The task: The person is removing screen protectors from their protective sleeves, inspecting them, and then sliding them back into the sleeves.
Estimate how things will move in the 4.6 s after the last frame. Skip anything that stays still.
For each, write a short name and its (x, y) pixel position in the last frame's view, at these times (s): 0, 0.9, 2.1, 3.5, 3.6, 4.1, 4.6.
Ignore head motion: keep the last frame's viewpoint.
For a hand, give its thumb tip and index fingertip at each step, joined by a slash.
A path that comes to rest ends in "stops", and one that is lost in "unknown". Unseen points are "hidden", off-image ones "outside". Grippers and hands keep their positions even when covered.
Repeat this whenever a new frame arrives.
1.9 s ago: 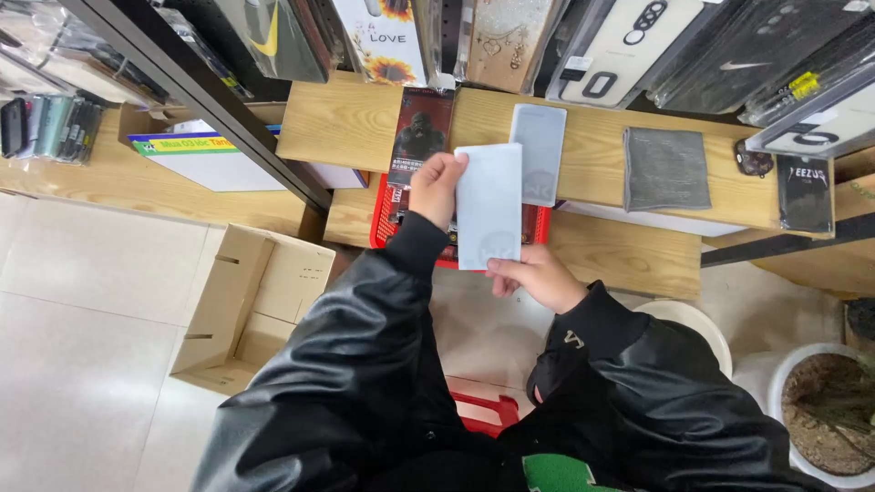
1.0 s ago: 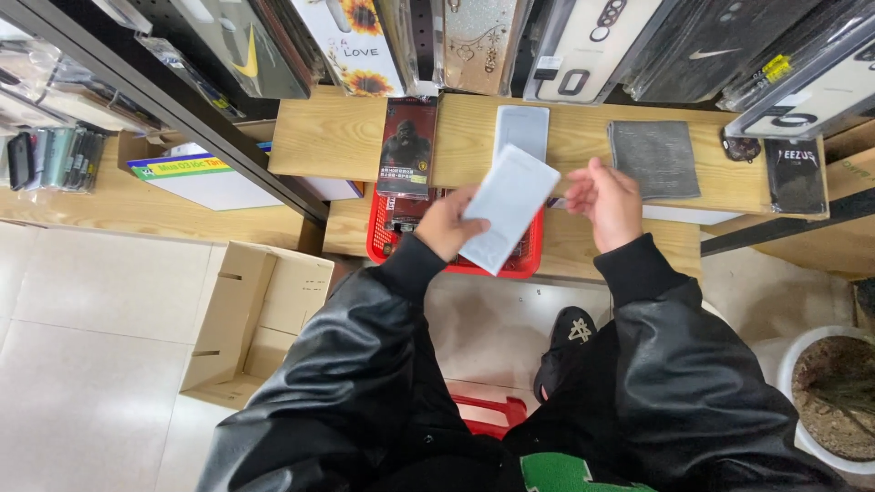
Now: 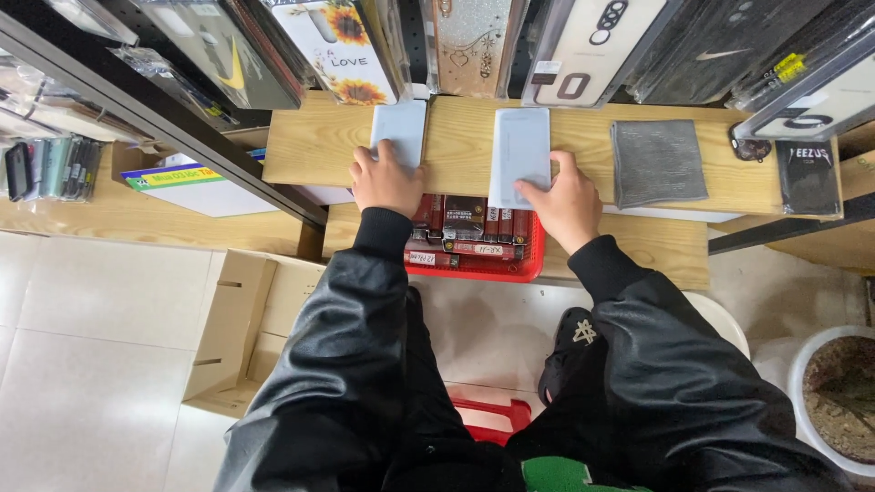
white protector sleeve: (521, 157) (541, 215) (483, 287) (495, 314) (511, 327) (519, 326) (526, 341)
black screen protector with eagle print: hidden hidden hidden (516, 229) (535, 242) (545, 242) (573, 251)
left hand: (421, 173)/(388, 149) (431, 171)/(395, 148) (484, 255)/(536, 244) (490, 279)/(552, 279) (508, 286)/(570, 294) (512, 293)/(575, 304) (521, 315)/(579, 323)
right hand: (519, 185)/(552, 160) (550, 237)/(549, 236) (486, 322)/(495, 345) (576, 263)/(511, 222) (568, 250)/(497, 199) (567, 238)/(516, 210) (624, 197)/(572, 174)

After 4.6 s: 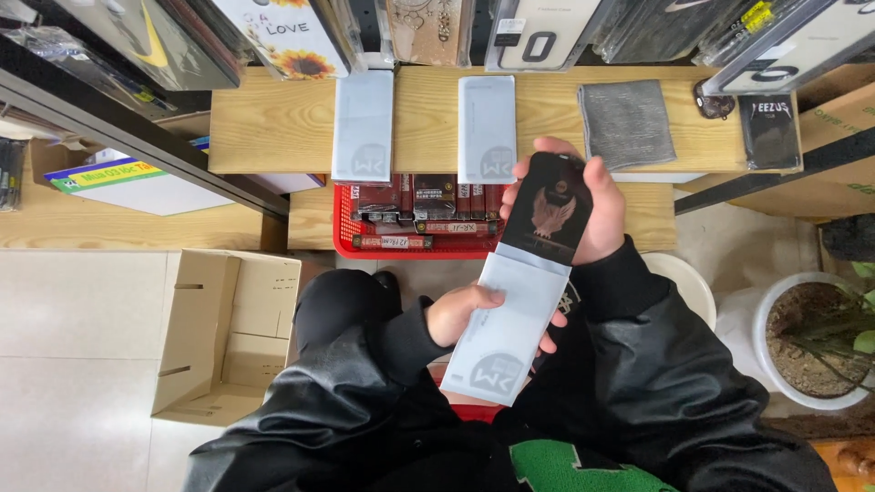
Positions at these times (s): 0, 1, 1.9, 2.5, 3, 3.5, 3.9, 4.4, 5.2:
white protector sleeve: (505, 325) (484, 294) (426, 254) (462, 270) (453, 258) (446, 255) (459, 255) (448, 249) (437, 242)
black screen protector with eagle print: (545, 223) (486, 276) (448, 263) (465, 274) (458, 262) (452, 260) (463, 260) (452, 253) (441, 245)
left hand: (498, 294)/(556, 296) (454, 228)/(525, 245) (405, 198)/(463, 195) (422, 206)/(493, 222) (408, 199)/(469, 198) (400, 186)/(462, 186) (412, 191)/(478, 192) (406, 184)/(476, 192) (389, 178)/(468, 188)
right hand: (595, 163)/(540, 142) (543, 190)/(492, 177) (451, 350)/(442, 268) (493, 268)/(490, 189) (471, 336)/(437, 269) (479, 333)/(446, 265) (466, 323)/(434, 256) (458, 357)/(417, 304) (446, 382)/(404, 331)

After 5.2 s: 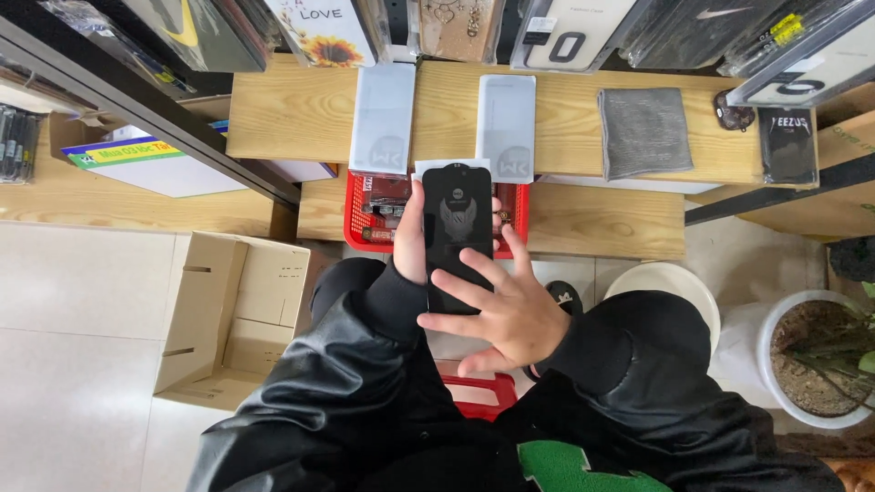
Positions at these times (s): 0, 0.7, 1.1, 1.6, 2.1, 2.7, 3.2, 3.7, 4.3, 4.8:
white protector sleeve: (455, 241) (493, 276) (482, 266) (487, 268) (474, 256) (454, 230) (432, 214) (442, 232) (436, 225) (440, 234)
black screen protector with eagle print: (459, 243) (498, 283) (490, 272) (492, 275) (479, 259) (456, 239) (432, 217) (452, 223) (436, 222) (454, 227)
left hand: (413, 174)/(490, 189) (473, 225)/(514, 217) (451, 207)/(501, 202) (459, 209)/(497, 196) (434, 201)/(481, 191) (411, 175)/(489, 178) (375, 163)/(457, 157) (396, 179)/(433, 150) (372, 171)/(425, 141) (394, 177)/(433, 148)
right hand: (458, 379)/(420, 326) (506, 288)/(481, 222) (520, 259)/(510, 182) (492, 271)/(478, 202) (514, 244)/(509, 174) (512, 296)/(488, 213) (524, 369)/(483, 290) (487, 360)/(462, 303) (513, 333)/(499, 269) (498, 362)/(477, 300)

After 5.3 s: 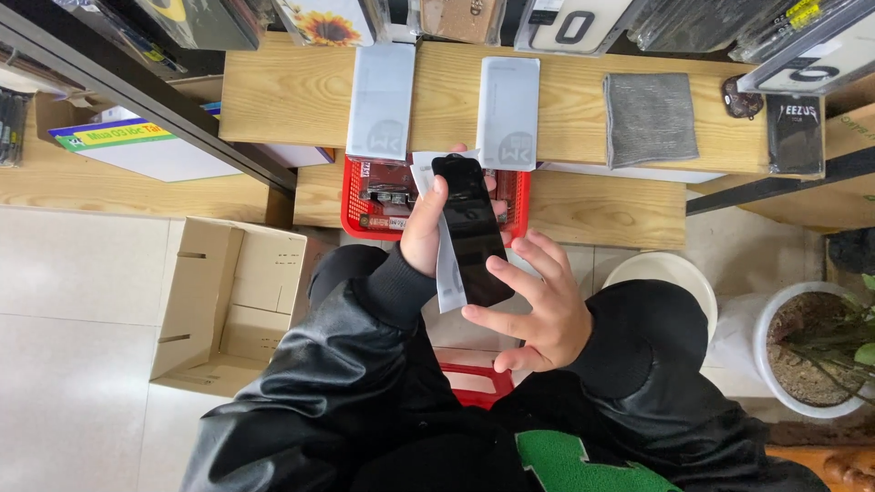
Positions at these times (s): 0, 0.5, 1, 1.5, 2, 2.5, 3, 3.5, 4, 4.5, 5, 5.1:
white protector sleeve: (450, 234) (482, 262) (494, 250) (484, 229) (476, 229) (448, 228) (460, 230) (459, 227) (478, 240) (486, 252) stops
black screen protector with eagle print: (473, 231) (512, 271) (515, 268) (507, 243) (549, 245) (586, 246) (588, 238) (590, 234) (590, 237) (587, 241) stops
left hand: (439, 176)/(461, 150) (514, 251)/(524, 184) (535, 283)/(528, 187) (534, 263)/(494, 165) (512, 240)/(489, 164) (432, 192)/(490, 180) (458, 191)/(475, 171) (447, 183)/(475, 175) (479, 192)/(479, 215) (490, 210)/(488, 205) stops
right hand: (498, 377)/(464, 320) (530, 316)/(499, 255) (603, 217)/(573, 186) (571, 218)/(570, 225) (582, 221)/(525, 190) (617, 217)/(540, 209) (664, 216)/(557, 201) (661, 204)/(564, 189) (652, 220)/(565, 196) (644, 222)/(556, 200) (638, 224)/(557, 204) (636, 218)/(552, 201)

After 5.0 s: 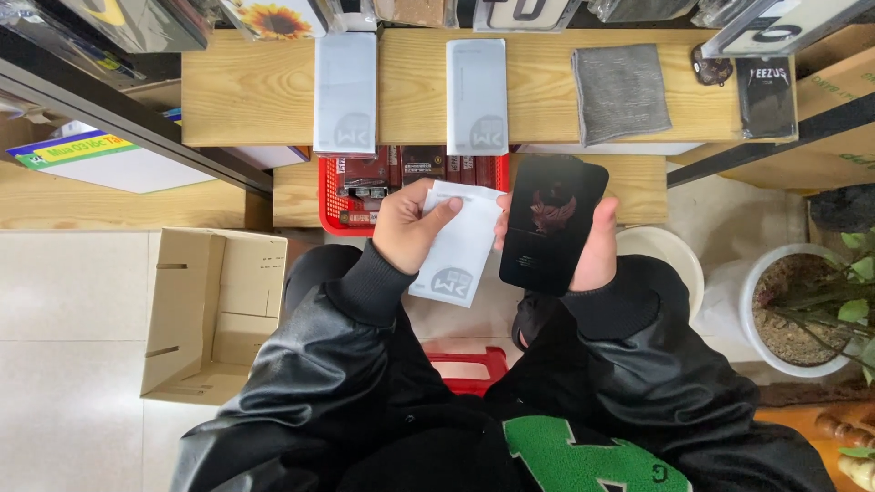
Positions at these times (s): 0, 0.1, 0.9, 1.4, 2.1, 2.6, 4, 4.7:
white protector sleeve: (457, 245) (455, 243) (463, 219) (463, 218) (460, 218) (461, 228) (466, 250) (479, 250)
black screen protector with eagle print: (552, 224) (550, 222) (547, 219) (568, 193) (561, 191) (540, 202) hidden hidden
left hand: (460, 198)/(458, 198) (460, 198)/(457, 199) (469, 214)/(472, 211) (468, 213)/(472, 211) (472, 215)/(477, 214) (476, 223)/(483, 218) (470, 197)/(471, 199) (498, 232)/(491, 221)
right hand: (603, 200)/(524, 186) (601, 194)/(519, 183) (598, 215)/(585, 140) (635, 172)/(615, 140) (629, 165)/(615, 154) (601, 175)/(600, 160) (483, 226)/(489, 180) (497, 215)/(498, 194)

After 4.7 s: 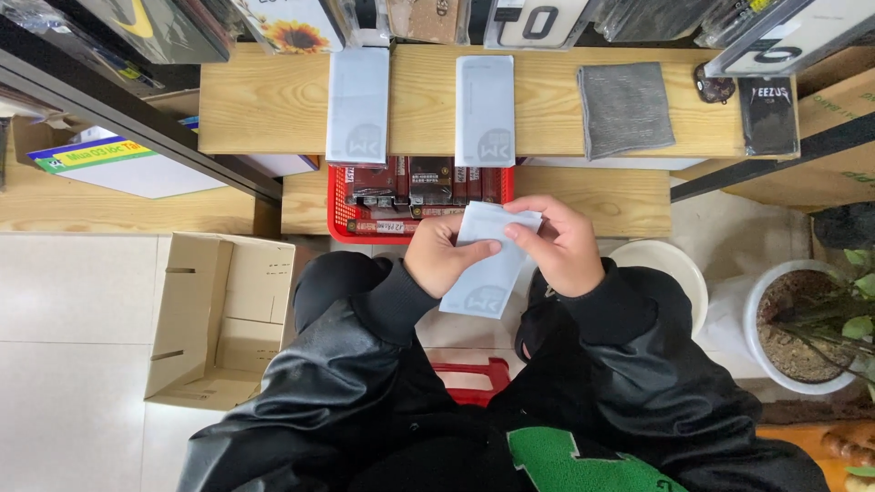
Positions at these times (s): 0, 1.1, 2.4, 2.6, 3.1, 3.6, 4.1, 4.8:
white protector sleeve: (488, 258) (458, 226) (496, 269) (483, 267) (464, 221) (495, 233) (495, 245) (480, 231)
left hand: (506, 240)/(500, 230) (441, 181)/(440, 200) (506, 232)/(491, 236) (488, 217)/(487, 225) (417, 166)/(430, 174) (499, 240)/(495, 229) (499, 271)/(510, 204) (459, 198)/(507, 197)
right hand: (506, 224)/(507, 204) (458, 288)/(465, 306) (527, 214)/(522, 227) (506, 223)/(505, 237) (467, 249)/(464, 267) (521, 193)/(515, 204) (536, 190)/(537, 170) (461, 274)/(453, 205)

